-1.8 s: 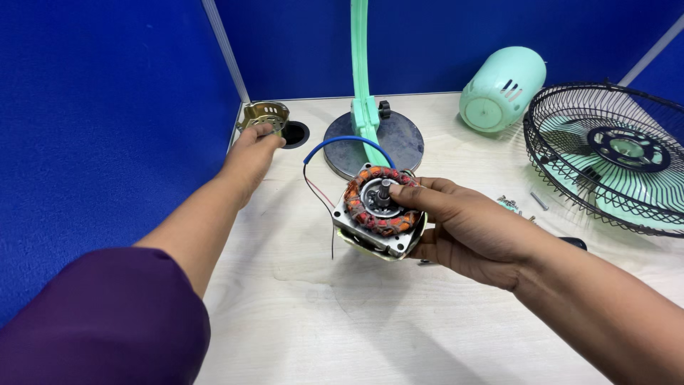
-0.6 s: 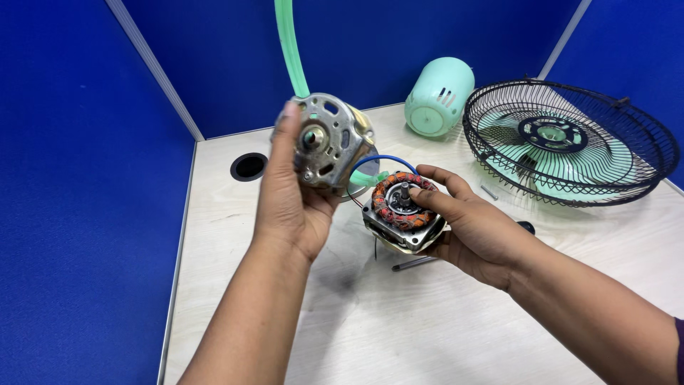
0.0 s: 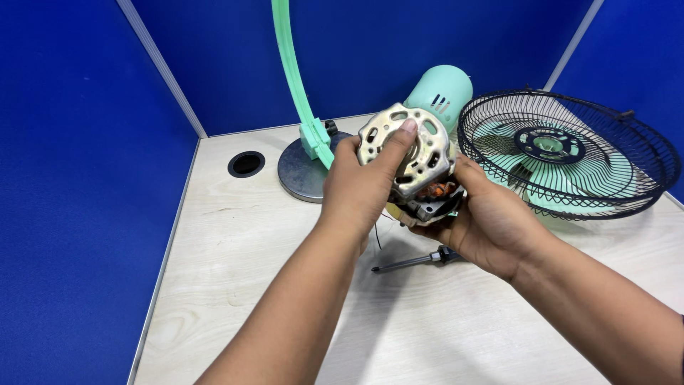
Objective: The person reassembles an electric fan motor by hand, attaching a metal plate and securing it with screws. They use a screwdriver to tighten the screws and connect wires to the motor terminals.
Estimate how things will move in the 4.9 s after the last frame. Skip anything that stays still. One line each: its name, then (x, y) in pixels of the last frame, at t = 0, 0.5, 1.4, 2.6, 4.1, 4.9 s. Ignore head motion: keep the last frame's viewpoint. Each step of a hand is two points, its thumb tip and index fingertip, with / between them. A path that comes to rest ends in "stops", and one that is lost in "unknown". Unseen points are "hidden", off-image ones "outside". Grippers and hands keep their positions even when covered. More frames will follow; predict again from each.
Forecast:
fan motor with copper windings and wires: (427, 197) (428, 186) (430, 188) (431, 181) (420, 144) (408, 141)
perforated metal motor end cover: (406, 149) (421, 150) (420, 150) (431, 145) (422, 129) (407, 127)
left hand: (409, 126)/(370, 143) (404, 124)/(374, 143) (401, 121)/(377, 141) (411, 113)/(392, 126) (407, 105)/(391, 99) (396, 90)/(390, 70)
right hand: (455, 150)/(422, 148) (483, 133)/(428, 134) (477, 111)/(417, 125) (482, 118)/(431, 128) (487, 112)/(458, 97) (460, 139)/(450, 88)

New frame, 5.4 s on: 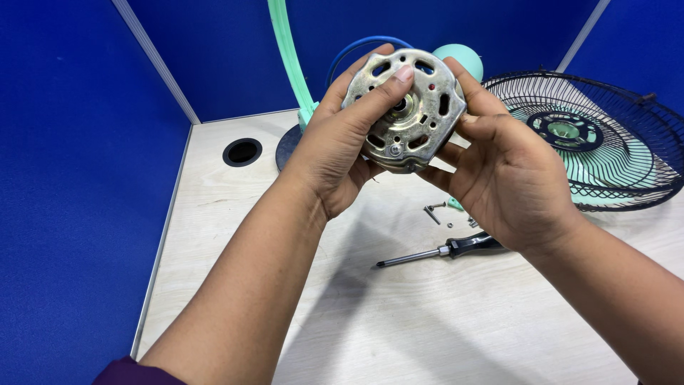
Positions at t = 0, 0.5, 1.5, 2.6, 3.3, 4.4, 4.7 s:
fan motor with copper windings and wires: (404, 124) (404, 126) (406, 118) (405, 174) (355, 187) (278, 209) (280, 211)
perforated metal motor end cover: (405, 109) (405, 114) (418, 124) (413, 179) (375, 195) (289, 234) (287, 237)
silver screw: hidden hidden hidden hidden (427, 207) (391, 198) (377, 205)
left hand: (408, 73)/(388, 56) (399, 89)/(380, 84) (404, 91)/(390, 96) (408, 184)/(386, 159) (377, 201)/(331, 161) (298, 238)/(275, 186) (307, 255)/(282, 191)
right hand: (471, 121)/(437, 65) (435, 118)/(424, 75) (447, 138)/(448, 62) (465, 96)/(414, 119) (434, 216)/(439, 209) (391, 203)/(384, 193) (378, 212)/(372, 203)

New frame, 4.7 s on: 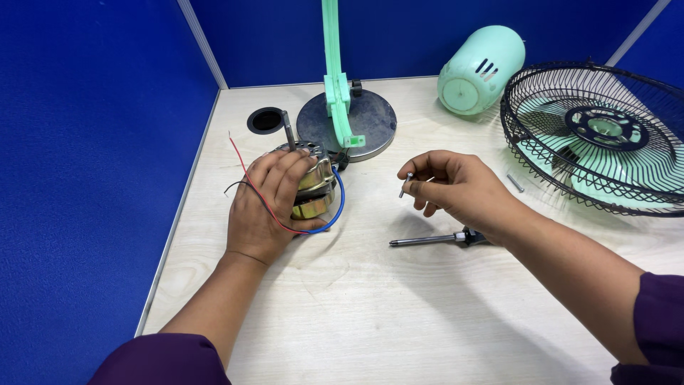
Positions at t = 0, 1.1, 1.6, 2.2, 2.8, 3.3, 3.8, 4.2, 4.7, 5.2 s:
fan motor with copper windings and wires: (307, 180) (302, 189) (301, 187) (302, 182) (301, 183) (300, 184) (297, 186) (297, 185) (299, 184) (291, 188)
perforated metal motor end cover: (311, 206) (310, 221) hidden hidden hidden hidden hidden hidden hidden hidden
silver screw: (406, 184) (345, 179) (327, 193) (318, 181) hidden hidden hidden hidden hidden (315, 211)
small metal nut: (469, 212) (469, 212) (469, 212) (469, 212) (469, 212) (469, 212) (469, 212) (441, 214) (404, 215) (363, 218)
left hand: (328, 228)/(312, 159) (334, 239)/(312, 181) (326, 214)/(312, 187) (315, 199)/(311, 182) (316, 196)/(313, 178) (316, 198)/(313, 172) (321, 224)/(315, 184) (322, 222)/(325, 206) (311, 223)/(312, 190) (317, 224)/(308, 217)
right hand: (406, 191)/(400, 181) (348, 185)/(345, 175) (335, 191)/(336, 183) (329, 186)/(326, 180) (328, 185)/(328, 175) (331, 183)/(327, 174) (338, 213)/(326, 201) (416, 190)/(406, 179) (468, 222)/(469, 212) (373, 219)/(366, 216)

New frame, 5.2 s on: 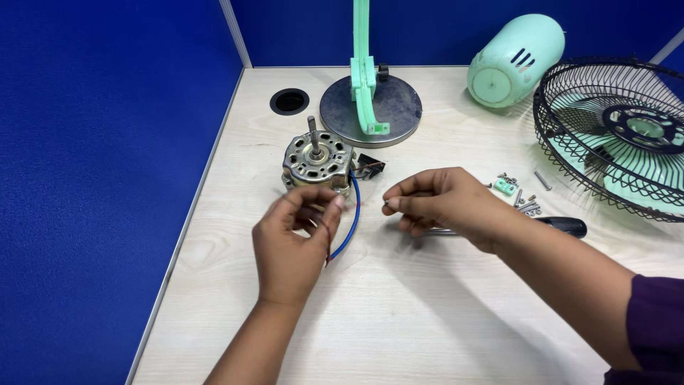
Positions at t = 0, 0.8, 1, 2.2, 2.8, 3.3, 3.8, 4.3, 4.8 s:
left hand: (342, 205)/(333, 197) (341, 216)/(338, 217) (344, 205)/(320, 212) (320, 206)/(334, 205) (320, 215)/(339, 208) (320, 216)/(334, 214) (322, 211)/(335, 212) (329, 212)/(332, 212) (334, 209)/(310, 214)
right hand: (397, 203)/(389, 201) (360, 208)/(340, 192) (362, 206)/(343, 192) (359, 210)/(336, 194) (357, 204)/(337, 195) (361, 214)/(352, 205) (356, 218)/(348, 207) (346, 215)/(346, 207) (355, 206)/(343, 185)

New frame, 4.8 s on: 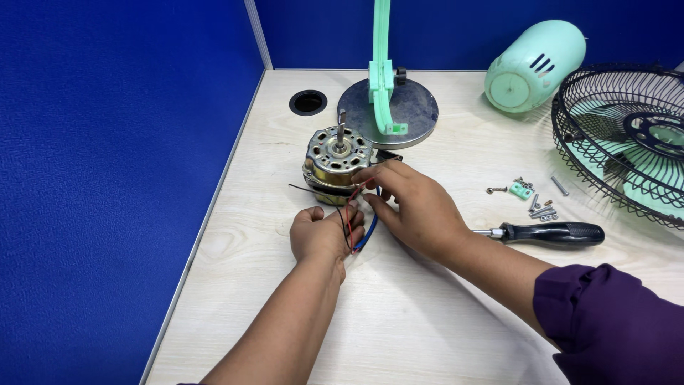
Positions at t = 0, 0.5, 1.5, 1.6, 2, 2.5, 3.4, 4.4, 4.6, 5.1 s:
fan motor with copper windings and wires: (339, 164) (340, 164) (333, 161) (332, 160) (329, 160) (332, 155) stops
perforated metal motor end cover: (332, 198) (330, 197) (325, 193) (325, 193) (323, 191) (319, 182) (312, 177) hidden hidden hidden
black-handled screwdriver: (513, 233) (513, 233) (513, 233) (513, 233) (513, 233) (513, 233) (513, 233) (494, 223) (501, 224) (498, 190)
left hand: (351, 205)/(327, 209) (349, 204)/(328, 207) (349, 197)/(326, 205) (348, 197)/(323, 207) (347, 194)/(324, 206) (339, 184)/(344, 183) (335, 168)/(342, 179) (337, 169)/(340, 189) stops
right hand: (372, 202)/(361, 181) (373, 203)/(358, 189) (366, 205)/(348, 186) (367, 206)/(347, 186) (361, 205)/(343, 183) (360, 205)/(341, 179) (360, 188)/(347, 173) (487, 238)/(459, 220) (502, 244)/(468, 211) (500, 211)/(483, 173)

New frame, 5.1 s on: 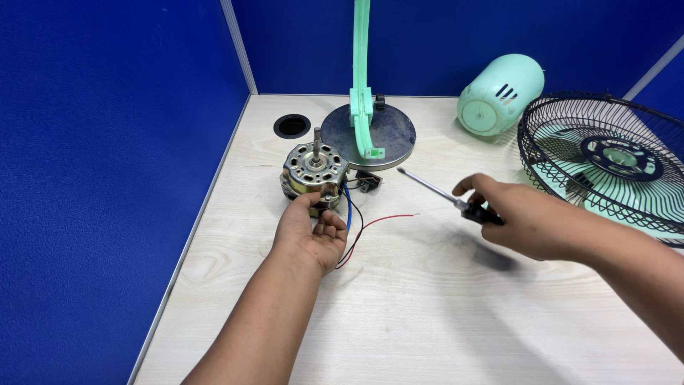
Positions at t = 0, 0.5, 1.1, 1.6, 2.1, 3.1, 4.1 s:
black-handled screwdriver: (470, 211) (417, 158) (445, 101) (370, 123) (353, 125) (349, 127) (374, 127)
left hand: (317, 191)/(324, 208) (317, 195)/(324, 209) (313, 192)/(323, 203) (301, 186)/(314, 202) (303, 192)/(318, 204) (309, 197)/(318, 206) (331, 200)/(329, 208)
right hand: (476, 230)/(459, 194) (431, 151)/(409, 141) (445, 102)/(423, 91) (369, 102)/(400, 54) (346, 117)/(374, 40) (346, 118)/(378, 46) (370, 111)/(411, 53)

